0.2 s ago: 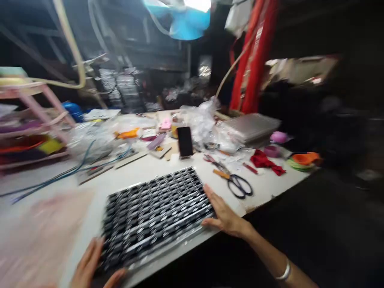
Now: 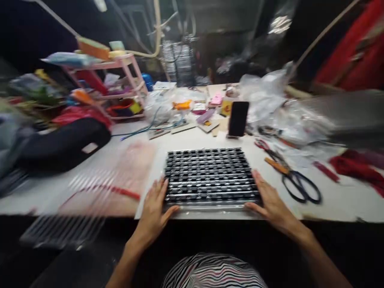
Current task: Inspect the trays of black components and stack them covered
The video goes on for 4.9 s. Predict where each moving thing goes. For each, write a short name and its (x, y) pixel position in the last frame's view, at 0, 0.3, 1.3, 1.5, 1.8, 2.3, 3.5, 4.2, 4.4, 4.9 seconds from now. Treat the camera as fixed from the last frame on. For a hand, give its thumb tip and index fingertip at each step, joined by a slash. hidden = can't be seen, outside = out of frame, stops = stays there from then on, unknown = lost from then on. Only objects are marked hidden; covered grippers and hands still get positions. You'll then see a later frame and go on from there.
orange utility knife: (277, 166) (277, 166) (277, 166) (277, 166) (277, 166) (277, 166) hidden hidden hidden (254, 141)
left hand: (175, 206)/(166, 181) (179, 207)/(164, 179) (166, 185)/(159, 165) (173, 166)/(165, 154) (176, 165)/(168, 151) (177, 165)/(171, 152) (170, 165)/(166, 154) unknown
right hand: (246, 201)/(252, 172) (212, 225)/(212, 184) (171, 233)/(171, 187) (192, 212)/(193, 173) (253, 176)/(254, 156) (239, 170)/(236, 150) (246, 145)/(243, 144) (249, 143)/(247, 144) (242, 143)/(241, 145) (251, 129)/(247, 131)

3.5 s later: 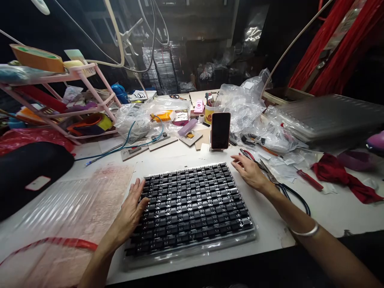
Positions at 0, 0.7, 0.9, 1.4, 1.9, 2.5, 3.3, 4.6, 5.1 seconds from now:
orange utility knife: hidden hidden hidden (242, 160) (234, 146) (225, 153) (224, 154) (226, 152) (253, 179)
right hand: (235, 162)/(232, 159) (238, 159)/(236, 159) (230, 160)/(230, 161) (238, 148)/(234, 147) (229, 143)/(226, 134) (222, 149)/(218, 142) (221, 151)/(217, 145) (222, 149)/(222, 144) (250, 179)/(243, 172)

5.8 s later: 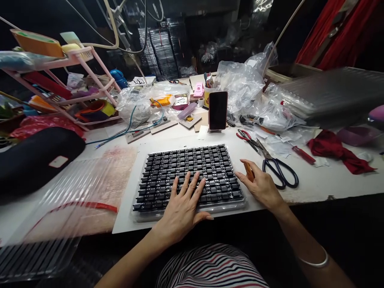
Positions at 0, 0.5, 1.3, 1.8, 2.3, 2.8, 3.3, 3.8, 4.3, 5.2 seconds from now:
orange utility knife: (248, 171) (243, 170) (250, 182) (248, 184) (250, 186) (251, 188) (254, 185) (246, 187) (250, 204) (253, 201)
left hand: (213, 215)/(206, 180) (171, 206)/(159, 179) (164, 210)/(150, 182) (164, 209)/(149, 183) (183, 210)/(175, 183) (146, 214)/(132, 192) (151, 210)/(135, 189) (229, 218)/(229, 201) (226, 205)/(230, 198) (226, 206)/(230, 198)
right hand: (236, 169)/(240, 160) (231, 170)/(236, 162) (234, 184)/(242, 169) (233, 186)/(238, 173) (235, 187)/(241, 173) (234, 192)/(241, 173) (244, 185)/(247, 172) (243, 190)/(246, 166) (245, 209)/(251, 194) (248, 206)/(252, 191)

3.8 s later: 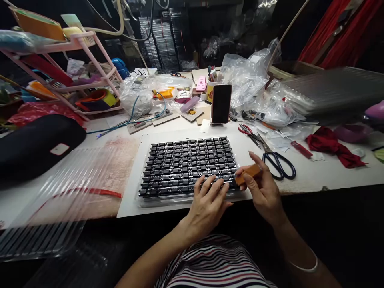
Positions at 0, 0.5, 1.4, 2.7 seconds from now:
orange utility knife: (248, 174) (251, 189) (254, 186) (239, 167)
left hand: (231, 202)/(230, 187) (228, 191)/(232, 185) (227, 192)/(232, 185) (228, 195)/(231, 188)
right hand: (245, 176)/(249, 154) (246, 194)/(253, 179) (249, 191)/(254, 177) (234, 166)/(238, 151)

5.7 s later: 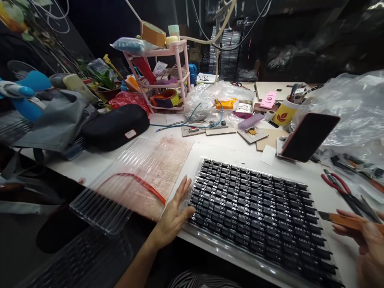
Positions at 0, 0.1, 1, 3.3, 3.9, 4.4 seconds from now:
clear ribbed plastic lid: (123, 180) (123, 180) (123, 180) (169, 164) (241, 174) (252, 206)
orange utility knife: hidden (352, 220) (349, 218) outside stops
left hand: (194, 206)/(185, 177) (191, 180)/(186, 165) (192, 168)/(187, 155) (167, 247)/(155, 215) unknown

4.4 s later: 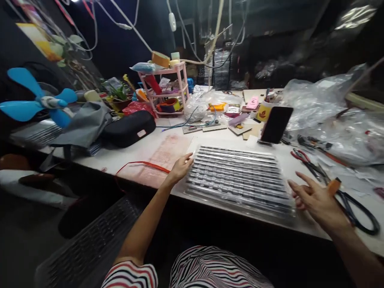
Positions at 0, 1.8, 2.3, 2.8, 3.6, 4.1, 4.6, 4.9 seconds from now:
clear tray of black components: (237, 178) (293, 254) outside hidden hidden hidden hidden hidden
clear ribbed plastic lid: (237, 174) (300, 252) outside hidden hidden hidden hidden hidden
covered component tray with green sticker: hidden (258, 175) (258, 175) (258, 175) (214, 161) (210, 159) (206, 160) (206, 160)
large black-handled scissors: (348, 204) (348, 204) (348, 204) (348, 204) outside outside stops
red-handled pliers: (301, 158) (301, 158) (301, 158) (301, 158) (301, 158) (305, 156) (335, 156) (324, 154)
right hand: (287, 180)/(292, 172) outside outside outside (361, 183)/(356, 175) (303, 163)/(308, 159) (337, 163)/(344, 162) (309, 159)/(312, 155)

